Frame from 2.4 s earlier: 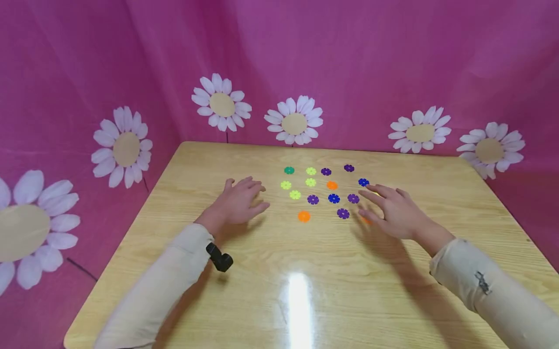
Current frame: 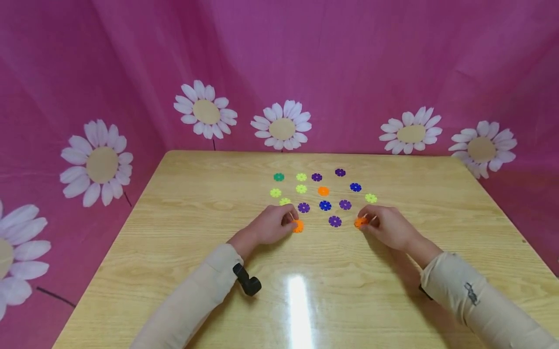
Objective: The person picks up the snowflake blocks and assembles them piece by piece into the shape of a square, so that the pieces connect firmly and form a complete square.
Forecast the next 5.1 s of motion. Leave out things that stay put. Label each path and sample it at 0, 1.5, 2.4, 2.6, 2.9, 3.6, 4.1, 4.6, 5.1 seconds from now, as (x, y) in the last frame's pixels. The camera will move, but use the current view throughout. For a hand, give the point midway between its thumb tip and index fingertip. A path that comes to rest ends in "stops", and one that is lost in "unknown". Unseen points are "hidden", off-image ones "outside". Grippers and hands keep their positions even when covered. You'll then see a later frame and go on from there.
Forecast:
orange snowflake block: (298, 226) (313, 224) (317, 225) (318, 223) (323, 224) hidden hidden hidden hidden
orange snowflake block: (361, 222) (327, 223) (326, 223) (327, 222) (330, 222) (322, 223) stops
left hand: (300, 221) (314, 217) (317, 219) (320, 218) (328, 220) (322, 221) stops
right hand: (360, 221) (331, 222) (331, 223) (331, 223) (332, 222) (343, 212) (338, 218) stops

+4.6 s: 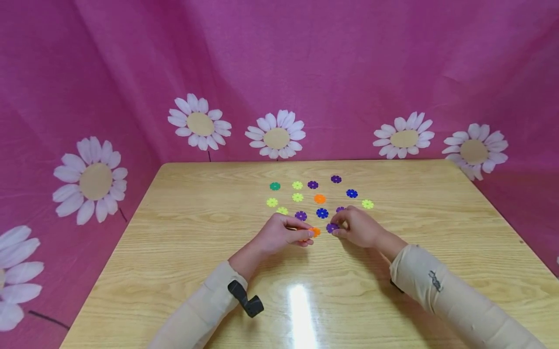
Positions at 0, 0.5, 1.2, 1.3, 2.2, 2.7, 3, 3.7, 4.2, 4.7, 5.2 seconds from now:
purple snowflake block: (332, 228) (333, 226) (334, 226) (334, 226) (328, 231) (327, 232) (327, 234) (328, 237) (325, 232) (323, 234) (323, 238)
left hand: (315, 230) (315, 230) (316, 230) (316, 230) (317, 229) (318, 231) (318, 233) (321, 233) (328, 228) (329, 231) (328, 233)
right hand: (334, 226) (335, 222) (338, 221) (338, 222) (334, 226) (332, 228) (331, 230) (331, 232) (330, 227) (330, 228) (345, 212)

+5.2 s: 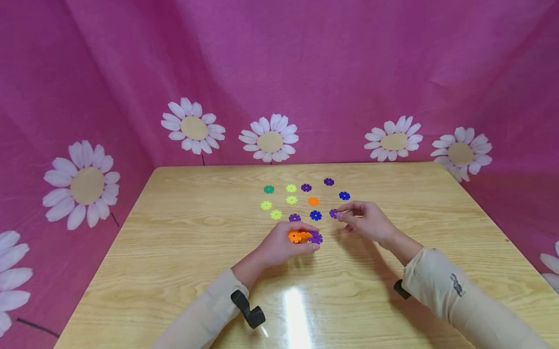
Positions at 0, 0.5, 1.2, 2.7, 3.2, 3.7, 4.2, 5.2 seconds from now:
purple snowflake block: (335, 213) (335, 213) (334, 213) (332, 227) (328, 231) stops
right hand: (338, 213) (336, 210) (335, 212) (335, 225) (331, 227) stops

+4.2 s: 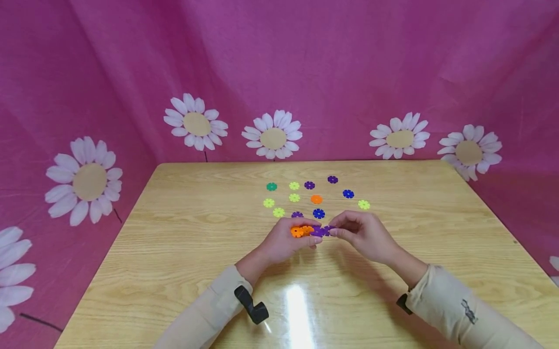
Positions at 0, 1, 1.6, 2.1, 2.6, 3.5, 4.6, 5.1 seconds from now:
right hand: (332, 229) (335, 229) (336, 229) (347, 220) (365, 204) (364, 204) (364, 202) (359, 205)

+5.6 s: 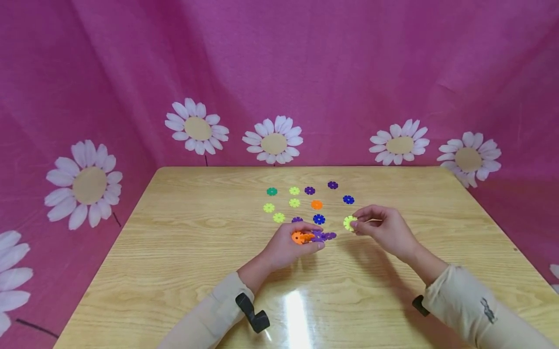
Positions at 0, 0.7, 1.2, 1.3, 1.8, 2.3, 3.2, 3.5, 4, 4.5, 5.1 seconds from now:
orange snowflake block: (298, 238) (298, 238) (299, 239) (299, 239) (300, 240) (303, 241) (305, 281) (305, 280) (304, 281) (302, 280) (301, 277)
orange snowflake block: (309, 237) (310, 237) (311, 237) (310, 237) (310, 239) (314, 239) (310, 269) (308, 268) (308, 269) (306, 267) (304, 265)
purple snowflake block: (319, 236) (320, 236) (320, 237) (320, 237) (320, 238) (323, 237) (318, 263) (315, 262) (314, 264) (311, 262) (310, 260)
purple snowflake block: (330, 236) (331, 236) (331, 237) (331, 237) (330, 238) (331, 234) (321, 248) hidden hidden hidden hidden
yellow-green snowflake block: (349, 223) (342, 232) (342, 234) (340, 235) (338, 236) (338, 232) (324, 240) (319, 237) (318, 240) (316, 238) (314, 236)
right hand: (353, 220) (347, 227) (346, 230) (346, 231) (343, 233) (342, 227) (331, 230) (334, 222) (334, 216) (322, 215) (321, 216)

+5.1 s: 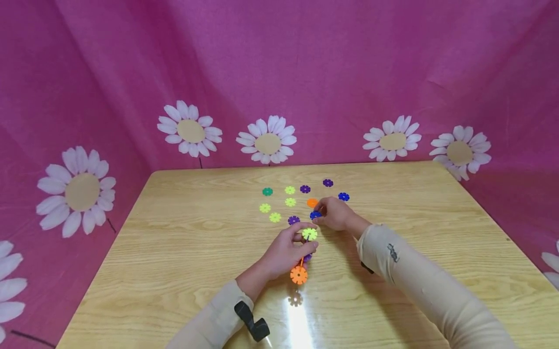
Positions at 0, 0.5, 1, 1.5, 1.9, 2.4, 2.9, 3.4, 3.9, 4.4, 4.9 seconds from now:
blue snowflake block: (315, 215) (312, 214) (315, 212) (322, 223) (322, 230) (321, 230) (319, 232) (318, 233) (314, 234) stops
right hand: (317, 214) (315, 211) (318, 209) (326, 220) (325, 228) (323, 228) (321, 231) (321, 229) (349, 200) (342, 197) (344, 197)

